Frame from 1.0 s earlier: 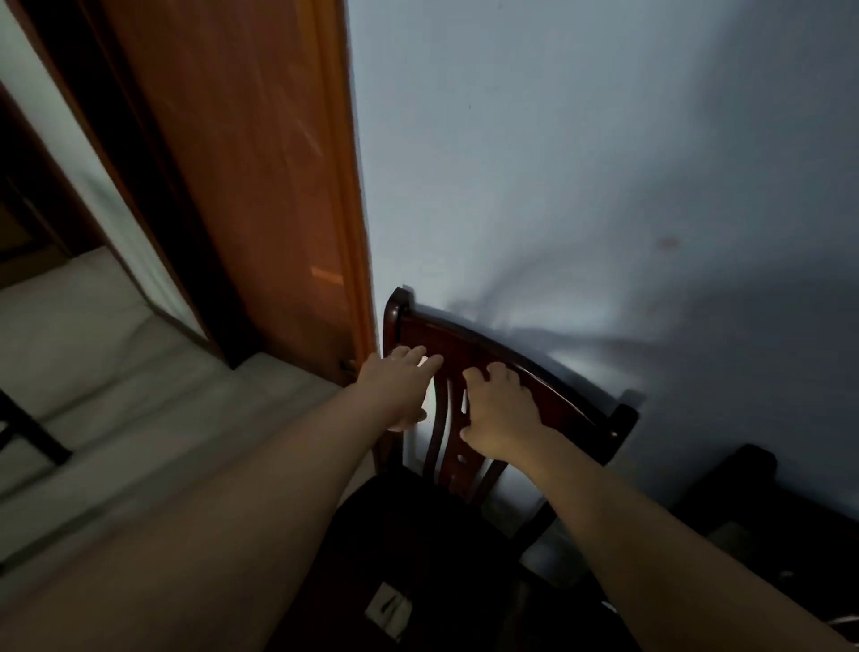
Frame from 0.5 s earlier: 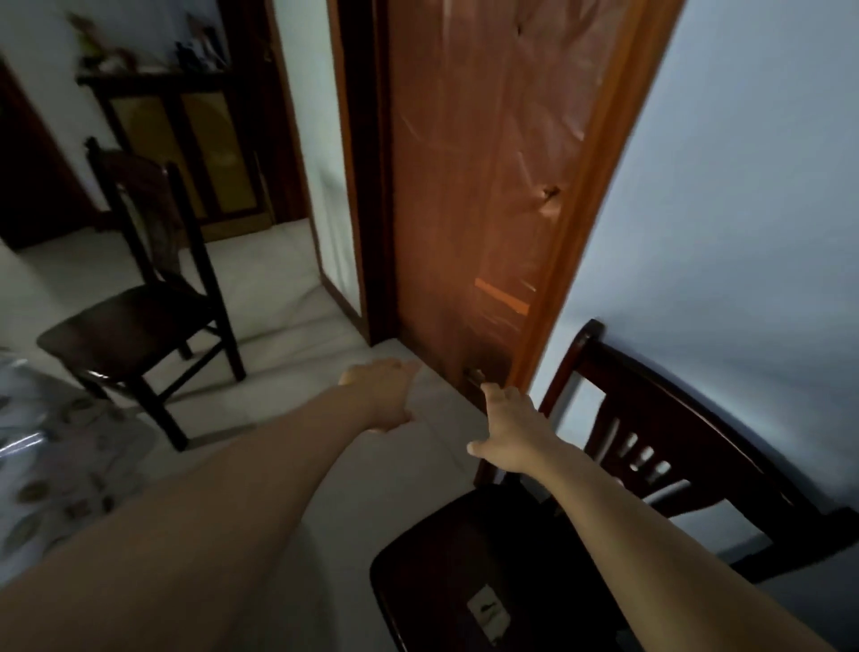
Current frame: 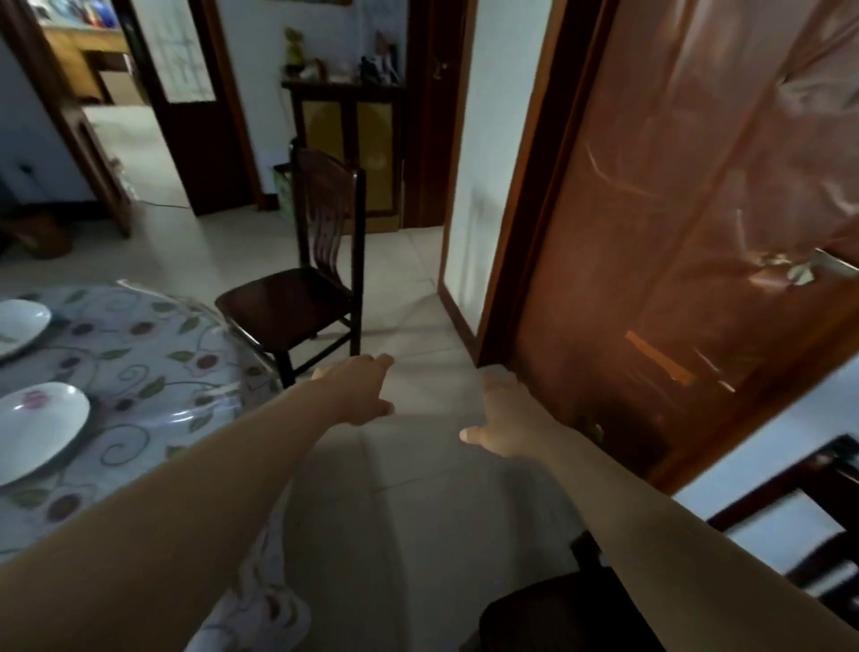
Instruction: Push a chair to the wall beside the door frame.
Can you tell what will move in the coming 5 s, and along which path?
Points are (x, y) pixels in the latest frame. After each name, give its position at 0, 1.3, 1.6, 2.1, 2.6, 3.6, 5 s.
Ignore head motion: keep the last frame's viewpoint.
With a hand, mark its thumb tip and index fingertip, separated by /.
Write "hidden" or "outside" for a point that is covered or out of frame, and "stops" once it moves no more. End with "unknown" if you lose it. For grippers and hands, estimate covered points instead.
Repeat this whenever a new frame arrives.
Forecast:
dark wooden chair: (313, 278) (313, 278) (313, 278) (324, 263) (327, 273) (379, 231) (447, 254)
left hand: (394, 405)/(390, 354) (319, 190)/(315, 170) (316, 172)/(317, 157) (324, 164)/(331, 147) (326, 164)/(331, 165) (365, 133)/(372, 133) (477, 159)/(483, 159)
right hand: (455, 433)/(470, 375) (341, 197)/(345, 169) (336, 177)/(342, 155) (333, 170)/(340, 160) (337, 179)/(336, 175) (374, 152)/(374, 149) (477, 166)/(483, 168)

